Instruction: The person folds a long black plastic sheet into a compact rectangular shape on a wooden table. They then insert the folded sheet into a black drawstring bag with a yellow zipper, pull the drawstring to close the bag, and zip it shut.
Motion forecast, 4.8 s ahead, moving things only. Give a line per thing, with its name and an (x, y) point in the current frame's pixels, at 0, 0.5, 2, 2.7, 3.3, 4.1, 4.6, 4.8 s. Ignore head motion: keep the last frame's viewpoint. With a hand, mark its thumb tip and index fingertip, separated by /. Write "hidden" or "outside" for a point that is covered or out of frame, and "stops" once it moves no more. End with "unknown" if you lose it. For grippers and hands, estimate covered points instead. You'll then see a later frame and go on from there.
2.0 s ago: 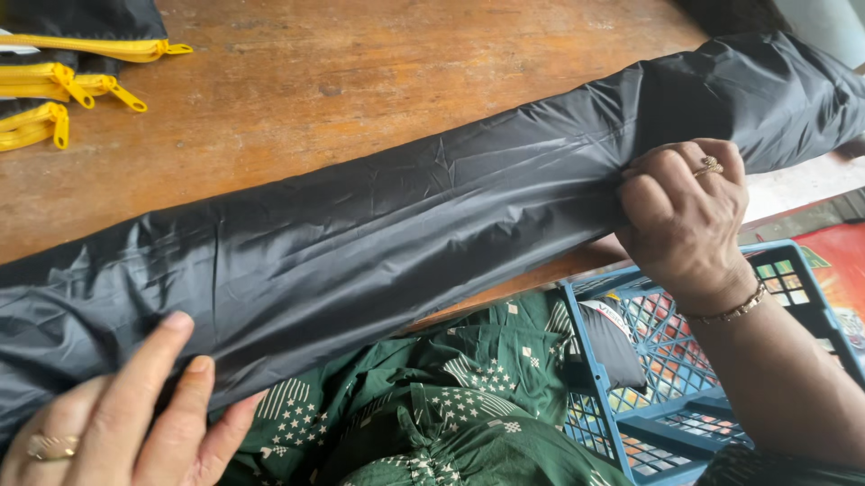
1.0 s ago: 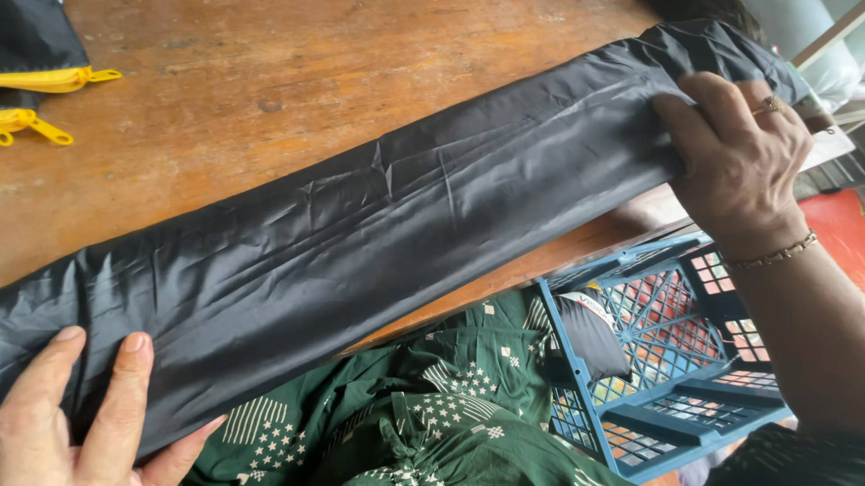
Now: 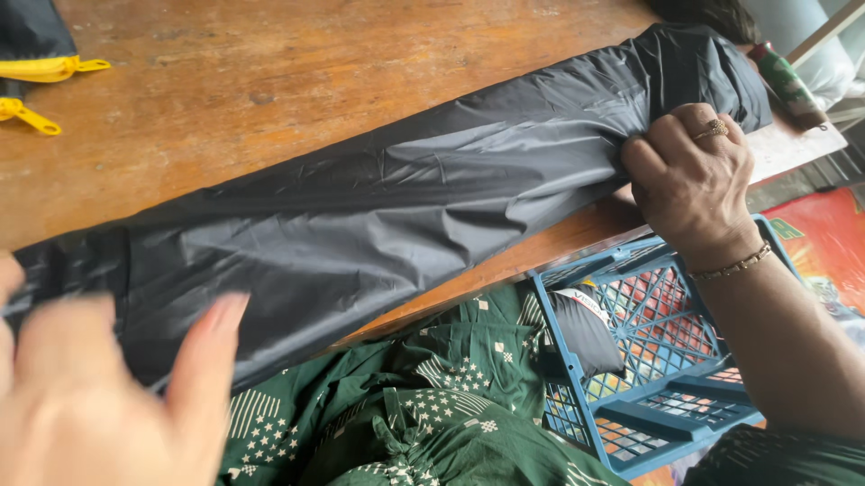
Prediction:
black plastic sheet: (345, 243) (362, 219) (353, 231) (333, 239) (335, 240) (386, 219) stops
right hand: (659, 145)/(647, 174) (659, 148)/(656, 168) (611, 93)/(610, 74) (629, 274)/(590, 233) (613, 181)/(603, 183) (707, 183)/(746, 198) (693, 180)/(724, 149) (760, 156)/(758, 134)

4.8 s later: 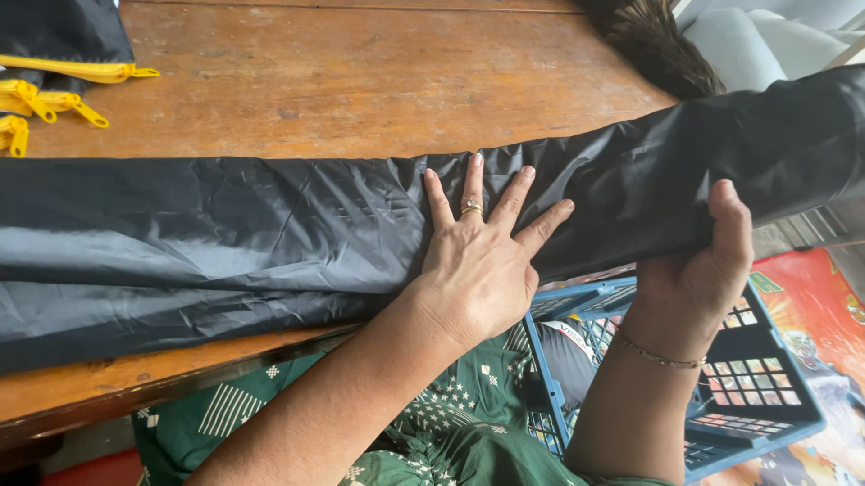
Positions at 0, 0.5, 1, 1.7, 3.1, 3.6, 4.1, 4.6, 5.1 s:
black plastic sheet: (392, 232) (412, 230) (419, 229) (416, 231) (360, 227) (354, 226) (352, 223) (357, 220) (351, 231)
left hand: (534, 276)/(571, 206) (538, 279)/(572, 209) (539, 277)/(618, 207) (547, 285)/(606, 229) (578, 387)/(602, 351) (403, 194)/(382, 157) (310, 196)/(325, 150) (368, 200)/(364, 129) (385, 180)/(349, 169)
right hand: (722, 192)/(721, 174) (796, 198)/(790, 185) (764, 213)/(831, 182) (795, 220)/(849, 190) (492, 267)/(434, 232) (481, 274)/(423, 234) (488, 248)/(516, 181) (493, 271)/(506, 199) (497, 253)/(485, 231)

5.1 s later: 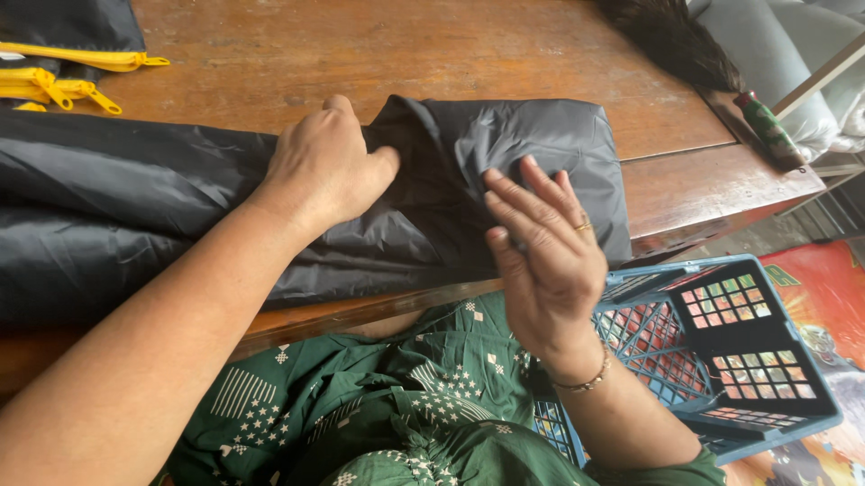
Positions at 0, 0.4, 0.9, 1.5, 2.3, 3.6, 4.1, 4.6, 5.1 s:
black plastic sheet: (351, 213) (348, 215) (324, 219) (324, 217) (318, 216) (302, 220) (301, 217) (304, 219) (280, 222)
left hand: (387, 165)/(351, 154) (346, 152)/(337, 140) (410, 154)/(393, 96) (464, 238)/(454, 149) (447, 231)/(432, 153) (422, 221)/(418, 162) (439, 179)/(388, 172) (539, 179)/(458, 101) (444, 197)/(378, 118)
right hand: (495, 233)/(483, 211) (394, 285)/(441, 191) (392, 288)/(399, 245) (535, 206)/(543, 94) (476, 218)/(488, 148) (573, 137)/(576, 98) (458, 163)/(485, 103) (468, 169)/(486, 105) (456, 160)/(492, 97)

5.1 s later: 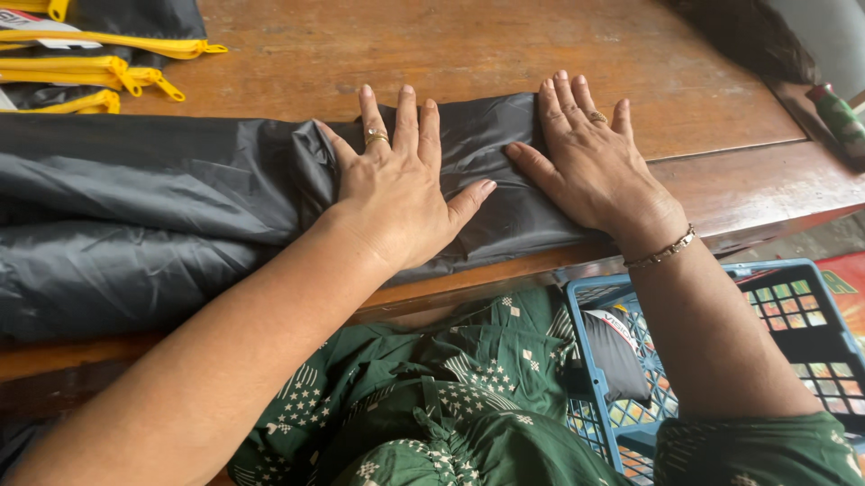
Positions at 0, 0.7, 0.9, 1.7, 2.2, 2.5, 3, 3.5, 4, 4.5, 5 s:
black plastic sheet: (331, 209) (273, 216) (264, 220) (274, 204) (276, 192) (276, 197) (277, 238) (264, 241) (271, 240) stops
left hand: (497, 189)/(431, 107) (330, 257)/(306, 168) (218, 294)/(174, 234) (239, 285)/(179, 244) (204, 280)/(194, 238) (250, 287)/(215, 258) (279, 361)/(240, 287) (258, 345)/(225, 268) (259, 297)/(219, 285) (99, 311)/(26, 310) (35, 283)/(31, 303)
right hand: (510, 152)/(549, 87) (356, 280)/(356, 173) (356, 269)/(354, 179) (393, 257)/(324, 202) (353, 231)/(323, 175) (410, 195)/(357, 129) (335, 284)/(325, 216) (337, 259)/(311, 211) (345, 290)/(307, 245) (346, 294)/(306, 260) (343, 303)/(307, 262)

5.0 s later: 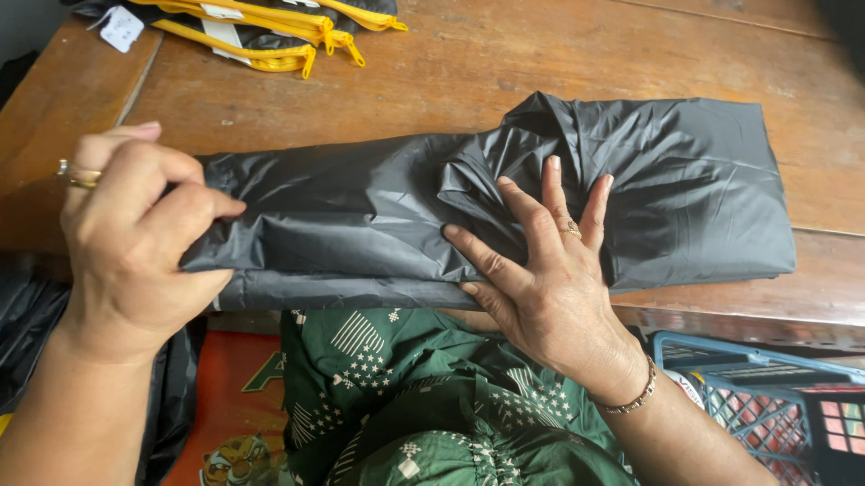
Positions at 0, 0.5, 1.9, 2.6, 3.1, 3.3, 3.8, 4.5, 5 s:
black plastic sheet: (432, 216) (431, 223) (428, 225) (425, 221) (434, 223) (439, 228) (457, 182) (627, 192) (605, 214)
right hand: (471, 286)/(455, 239) (458, 299)/(449, 249) (457, 301)/(457, 278) (506, 295)/(447, 284) (507, 299)/(448, 288) (504, 300)/(446, 288) (476, 315)/(435, 292) (471, 342)/(428, 307) (478, 338)/(426, 303)

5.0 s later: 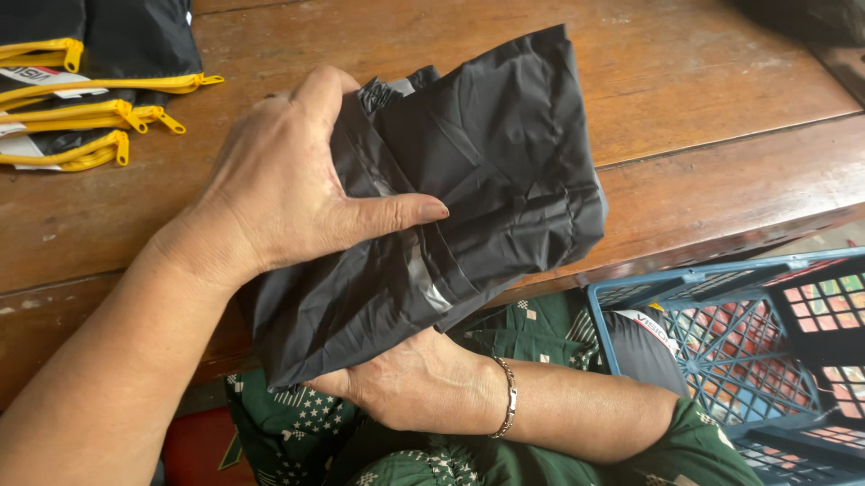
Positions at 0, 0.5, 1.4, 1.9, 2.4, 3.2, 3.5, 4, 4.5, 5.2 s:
black plastic sheet: (426, 216) (451, 224) (435, 211) (431, 227) (423, 224) (428, 230) (425, 232) (425, 230) (427, 214) (427, 238)
left hand: (435, 218)/(355, 103) (517, 210)/(433, 147) (482, 162)/(486, 155) (468, 151)/(469, 155) (473, 140)/(470, 147) (483, 138)/(470, 152) (488, 134)/(473, 150) (483, 137)/(471, 136) (471, 144)/(471, 127) (350, 133)/(321, 179)
right hand: (362, 370)/(274, 362) (316, 387)/(291, 338) (352, 366)/(303, 333) (375, 396)/(368, 396) (513, 314)/(513, 291) (548, 336)/(539, 280) (569, 314)/(542, 232) (533, 330)/(513, 211) (481, 387)/(479, 275) (486, 348)/(484, 234)

